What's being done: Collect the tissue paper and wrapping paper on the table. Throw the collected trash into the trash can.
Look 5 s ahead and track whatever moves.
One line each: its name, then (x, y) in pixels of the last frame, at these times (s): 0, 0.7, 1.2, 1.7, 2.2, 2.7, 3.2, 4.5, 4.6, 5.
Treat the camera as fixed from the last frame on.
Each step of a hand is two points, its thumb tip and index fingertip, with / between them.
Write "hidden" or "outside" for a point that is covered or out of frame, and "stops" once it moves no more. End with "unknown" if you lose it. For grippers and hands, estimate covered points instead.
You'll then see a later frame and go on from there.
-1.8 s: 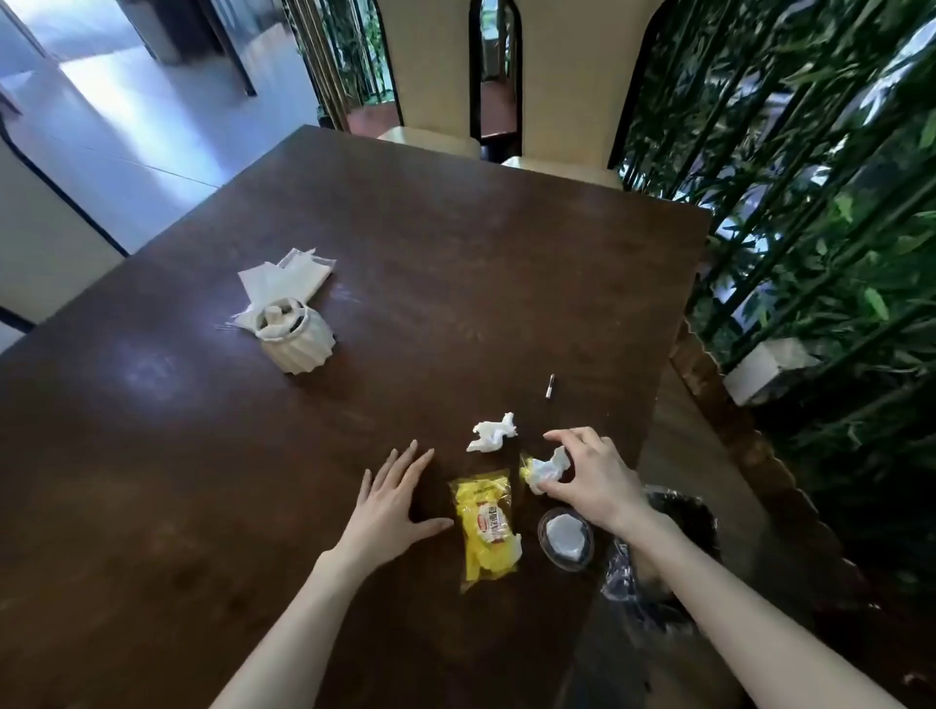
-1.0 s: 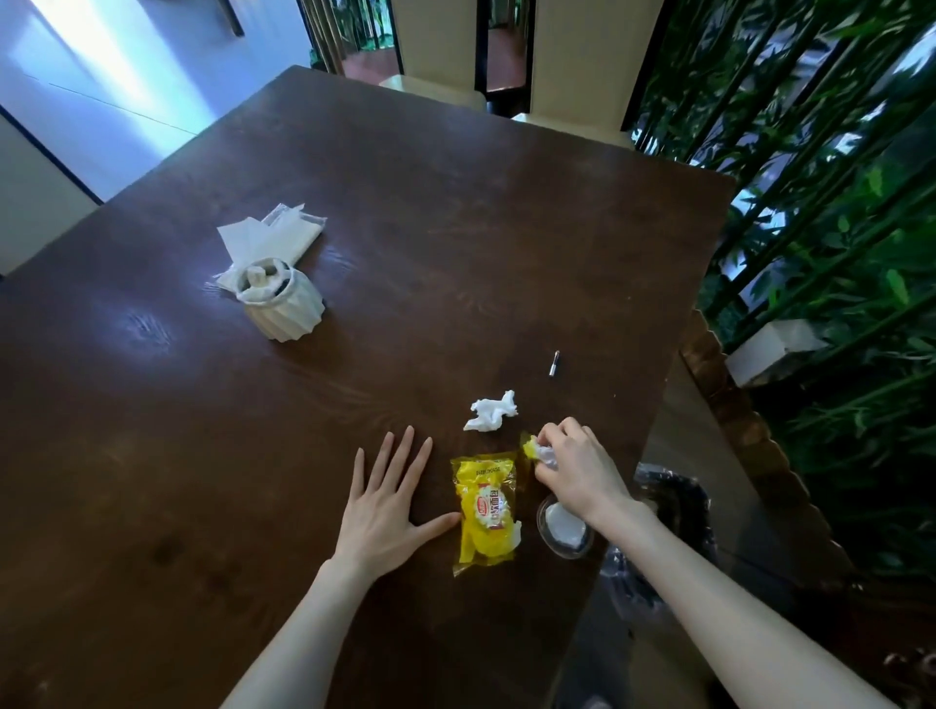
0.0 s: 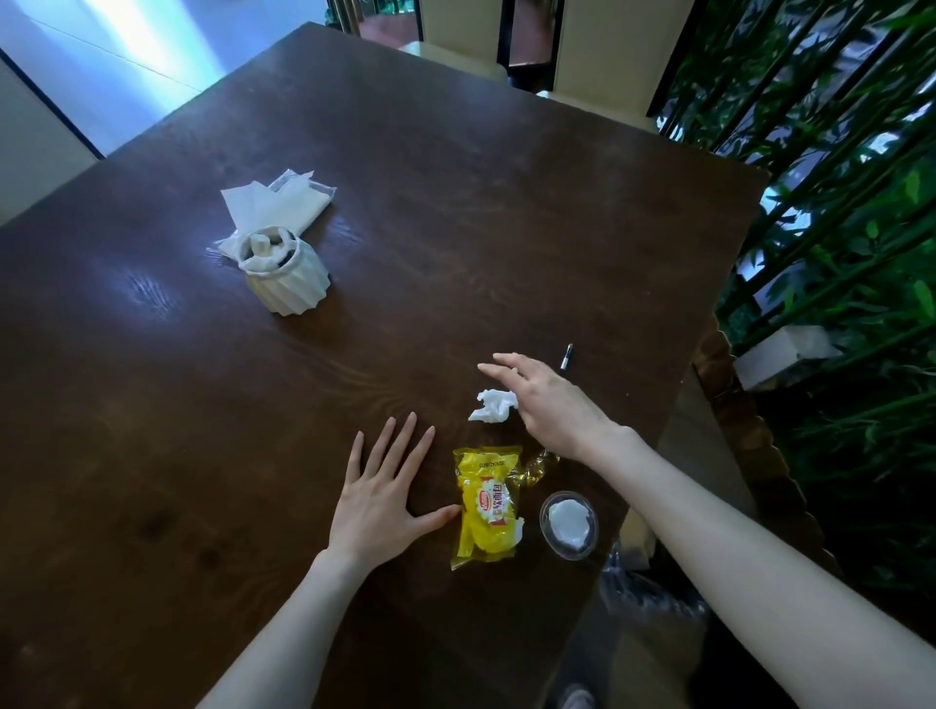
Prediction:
crumpled white tissue: (493, 405) (519, 386) (600, 361) (589, 344) (584, 346) (598, 357) (612, 414) (566, 521) (567, 523) (585, 520)
small black and white stick: (566, 357) (566, 357) (566, 357) (568, 351) (565, 350) (578, 351) (587, 405) hidden hidden hidden
right hand: (528, 396)/(484, 357) (529, 392)/(514, 379) (580, 355)/(589, 353) (554, 349)/(585, 352) (567, 351)/(584, 348) (581, 356)/(590, 350) (590, 413)/(598, 408) (559, 537)/(564, 521) (561, 537)/(566, 521) (571, 527)/(578, 513)

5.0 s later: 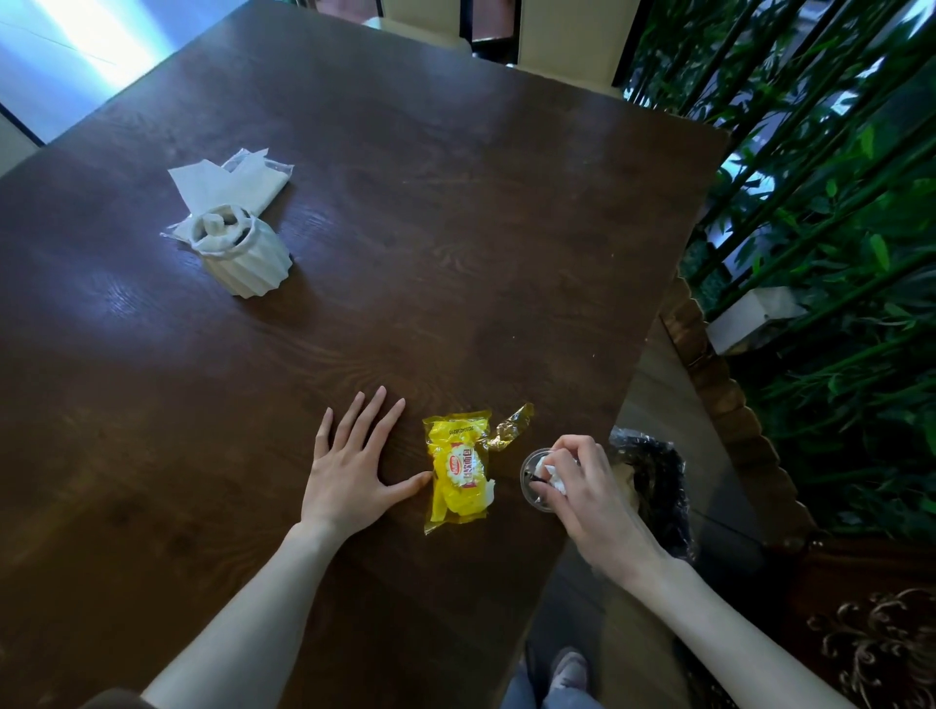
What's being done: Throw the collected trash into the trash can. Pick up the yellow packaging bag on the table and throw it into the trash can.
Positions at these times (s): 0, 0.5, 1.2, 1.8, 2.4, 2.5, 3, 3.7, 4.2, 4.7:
crumpled white tissue: (553, 477) (653, 456) (756, 483) (756, 483) (760, 475) (752, 471) hidden hidden hidden hidden
small clear plastic cup with white contents: (541, 479) (634, 454) (727, 479) hidden hidden hidden hidden hidden hidden hidden
left hand: (428, 470)/(399, 396) (427, 470)/(400, 398) (426, 471)/(398, 400) (428, 469)/(399, 399) (429, 471)/(398, 400) (429, 470)/(398, 401) (429, 470)/(398, 400) (427, 470)/(397, 400) (409, 455)/(399, 394) (418, 405)/(418, 388)
right hand: (540, 484)/(546, 471) (630, 455)/(636, 453) (735, 470)/(737, 479) (735, 471)/(738, 485) (743, 461)/(754, 459) (737, 458)/(751, 453) (727, 455)/(762, 453) (720, 453)/(747, 448) (687, 423)/(707, 404) (593, 443)/(616, 406)

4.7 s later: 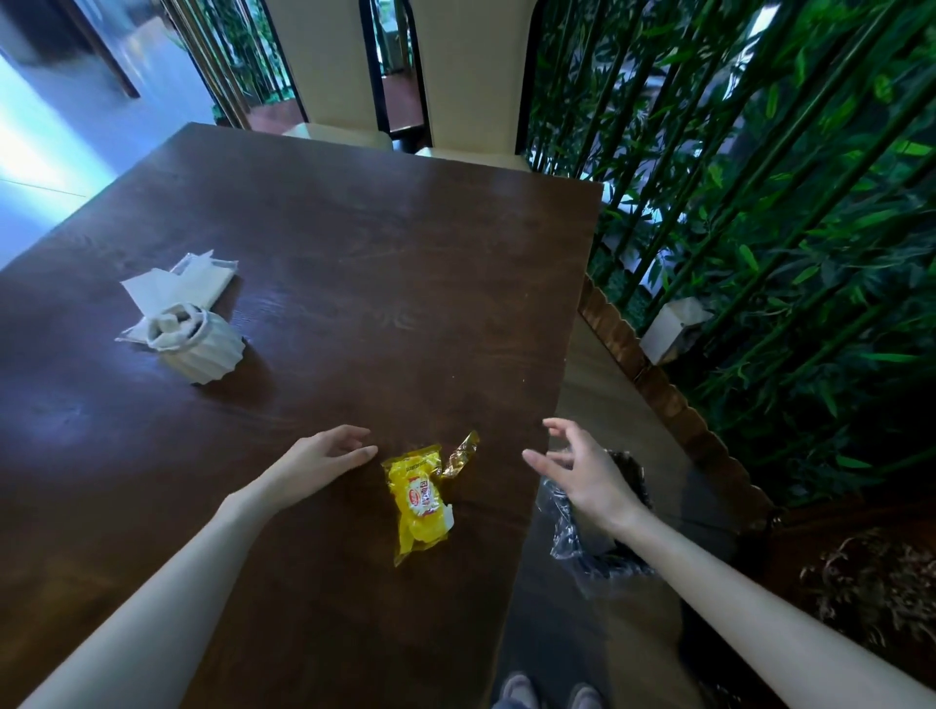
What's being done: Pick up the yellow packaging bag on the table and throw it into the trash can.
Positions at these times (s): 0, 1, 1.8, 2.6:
yellow snack packaging bag: (418, 500) (424, 505) (515, 429) (684, 451)
left hand: (374, 450)/(373, 435) (408, 463)/(408, 456) (483, 416)/(476, 416) (649, 453)/(636, 452)
right hand: (524, 450)/(542, 417) (425, 535)/(453, 491) (544, 444)/(558, 415) (729, 451)/(727, 444)

